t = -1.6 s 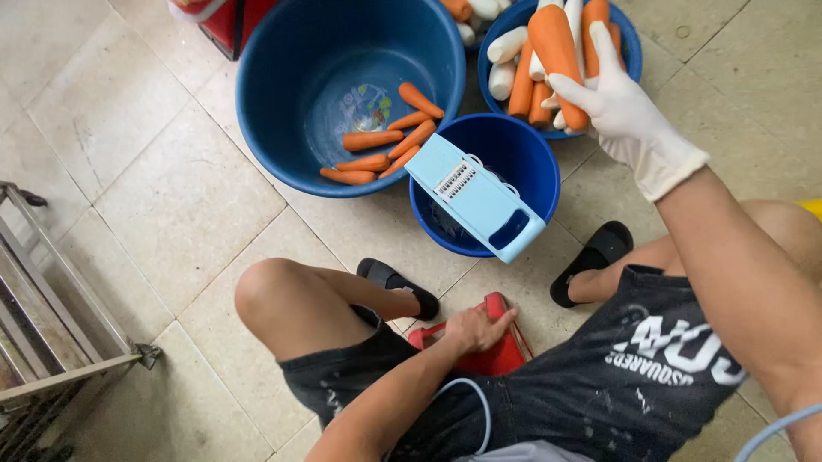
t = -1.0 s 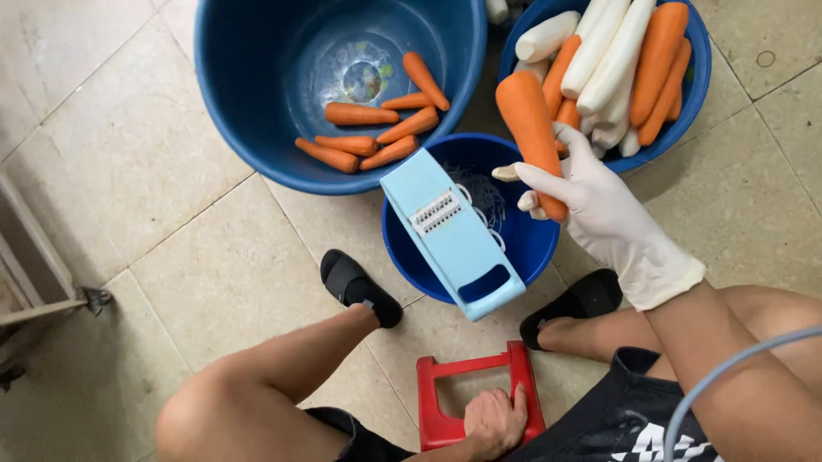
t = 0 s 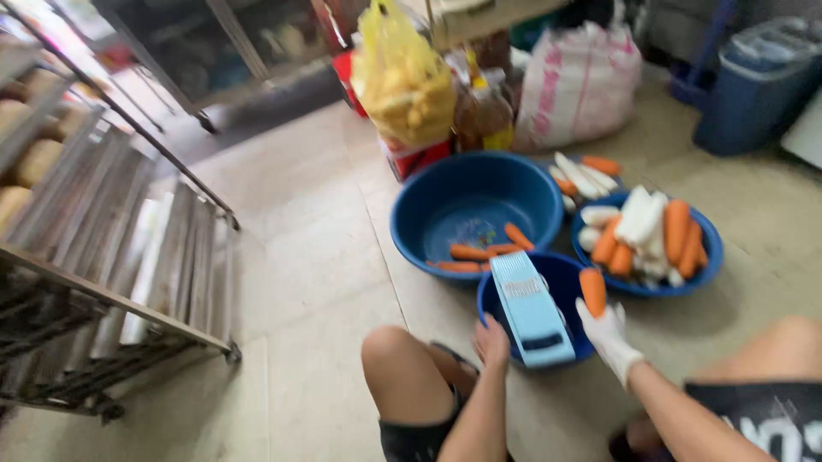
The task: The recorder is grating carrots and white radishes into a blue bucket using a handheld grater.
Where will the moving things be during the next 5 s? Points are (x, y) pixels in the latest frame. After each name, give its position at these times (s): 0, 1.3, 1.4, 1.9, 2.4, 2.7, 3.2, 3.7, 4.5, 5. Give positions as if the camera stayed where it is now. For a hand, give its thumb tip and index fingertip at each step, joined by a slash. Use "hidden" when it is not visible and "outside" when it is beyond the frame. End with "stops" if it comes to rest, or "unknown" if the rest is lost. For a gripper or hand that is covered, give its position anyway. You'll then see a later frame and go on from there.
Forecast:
light blue grater: (530, 309) (542, 309) (547, 318) (526, 305) (535, 312) (531, 308) (532, 313) (529, 309) stops
large peeled carrot: (593, 294) (511, 241) (519, 253) (521, 294) (504, 251) (522, 306) (517, 309) (510, 292) (512, 301) (511, 305)
left hand: (487, 314)/(489, 324) (506, 285)/(528, 295) (507, 285)/(529, 301) (492, 284)/(511, 296) (497, 287)/(519, 300) (494, 287)/(516, 293) (494, 291)/(514, 297) stops
right hand: (576, 303)/(588, 308) (509, 248)/(519, 227) (519, 260)/(528, 240) (522, 306)/(527, 278) (508, 264)/(516, 241) (524, 322)/(527, 291) (518, 311)/(521, 283) (513, 303)/(517, 277) (516, 303)/(516, 275) (514, 310)/(512, 284)

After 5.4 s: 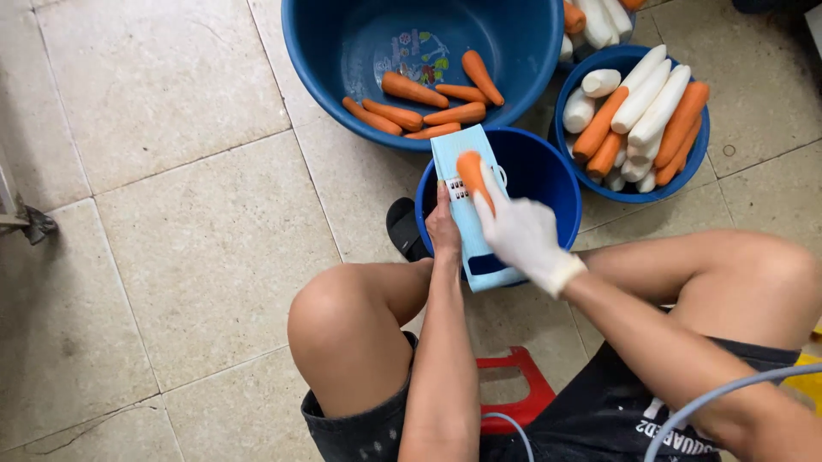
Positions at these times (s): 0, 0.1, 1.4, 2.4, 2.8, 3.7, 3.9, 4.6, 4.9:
large peeled carrot: (475, 182) (484, 234) (485, 207) (498, 229) (482, 160) (497, 219) (479, 169) (465, 122) (475, 152)
left hand: (440, 186)/(462, 187) (443, 188)/(466, 192) (448, 187)/(471, 196) (454, 185)/(476, 196) (452, 188)/(473, 199) (455, 184)/(476, 191) (454, 184)/(474, 192) stops
right hand: (477, 203)/(483, 165) (489, 254)/(493, 214) (492, 225)/(495, 188) (505, 236)/(508, 198) (483, 175)/(490, 140) (502, 244)/(503, 213) (484, 189)/(482, 163) (474, 151)/(477, 126) (482, 168)/(481, 142)

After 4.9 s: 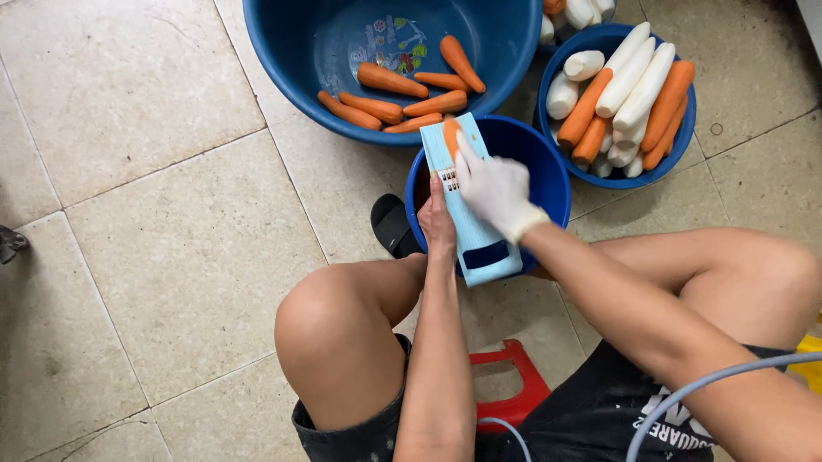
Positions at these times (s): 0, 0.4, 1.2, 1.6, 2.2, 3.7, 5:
large peeled carrot: (453, 142) (472, 206) (521, 179) (494, 212) (480, 212) (457, 128) (479, 214)
right hand: (461, 159)/(460, 132) (481, 229)/(479, 198) (509, 187)/(507, 179) (495, 226)/(502, 197) (485, 234)/(485, 204) (464, 140)/(463, 114) (486, 226)/(482, 211)

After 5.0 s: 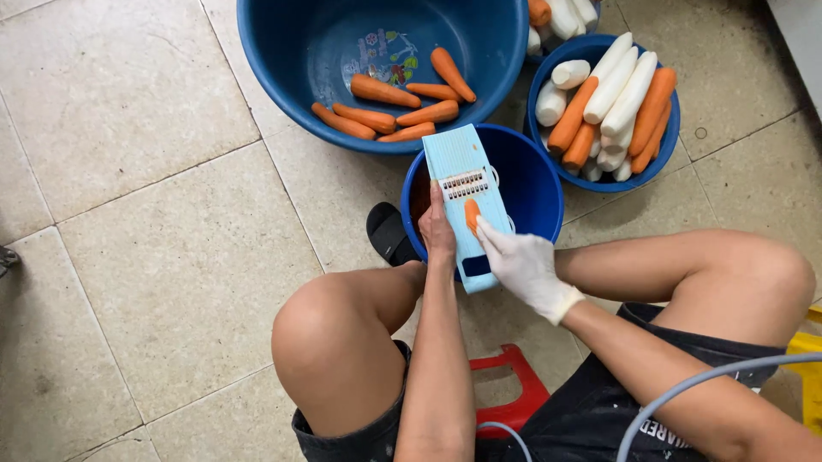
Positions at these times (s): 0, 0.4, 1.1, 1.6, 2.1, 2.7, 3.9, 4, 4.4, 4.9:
large peeled carrot: (473, 218) (470, 208) (459, 173) (472, 209) (465, 190) (483, 204) (478, 222) (473, 202) (479, 212) (478, 209)
right hand: (480, 229)/(475, 214) (477, 221)/(477, 211) (467, 178)/(470, 190) (478, 220)/(481, 220) (473, 196)/(477, 195) (488, 209)/(491, 201) (483, 223)/(489, 226) (480, 202)/(483, 205) (481, 216)/(486, 216) (483, 211)/(483, 209)

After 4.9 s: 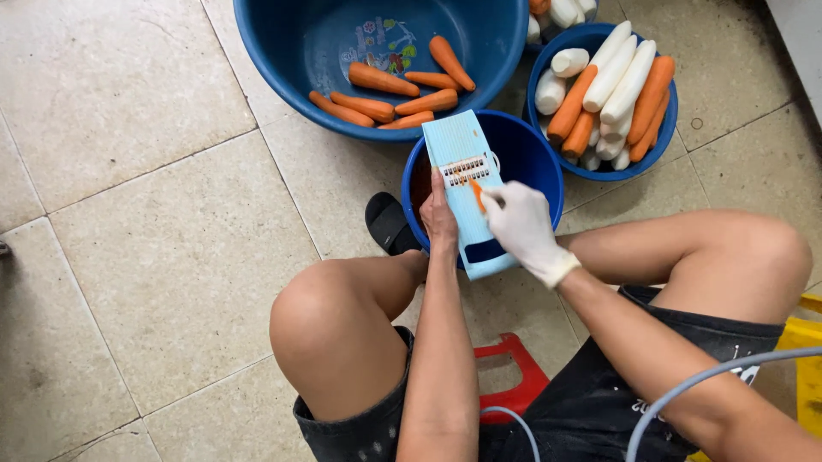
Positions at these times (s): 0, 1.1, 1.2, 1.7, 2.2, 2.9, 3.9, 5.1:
large peeled carrot: (478, 196) (483, 193) (479, 192) (466, 139) hidden hidden hidden hidden
tapered orange carrot: (451, 63) (451, 63) (451, 63) (451, 63) (451, 63) (451, 63) (532, 2) (650, 92)
left hand: (434, 172)/(458, 182) (433, 173)/(457, 181) (434, 174)/(459, 181) (432, 172)/(454, 178) (431, 174)/(456, 179) (435, 173)/(462, 176) (440, 164)/(465, 160) (441, 181)/(427, 179)
right hand: (483, 198)/(483, 196) (484, 190)/(487, 188) (488, 196)/(488, 191) (469, 140)/(470, 144) (464, 144)/(463, 142) (512, 27)/(492, 26) outside/(517, 13) (624, 111)/(624, 102)

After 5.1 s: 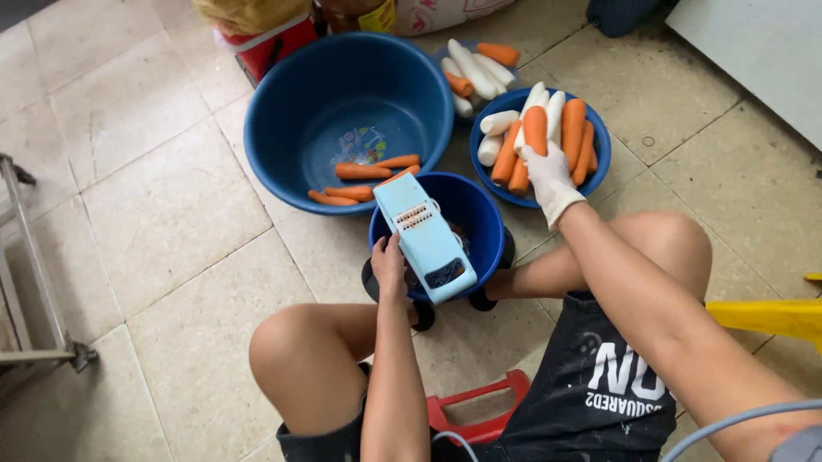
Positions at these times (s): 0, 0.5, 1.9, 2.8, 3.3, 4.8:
light blue grater: (423, 236) (435, 251) stops
tapered orange carrot: (536, 133) (574, 125) (603, 149) stops
left hand: (394, 233)/(389, 235) (387, 234)/(391, 241) (436, 195)/(466, 161) (416, 131)/(461, 122) (399, 133)/(403, 110) (453, 176)/(439, 145)
right hand: (517, 151)/(519, 145) (566, 142)/(583, 128) (618, 154)/(509, 70) (430, 189)/(414, 92) (473, 169)/(400, 135) (462, 275)/(415, 141)

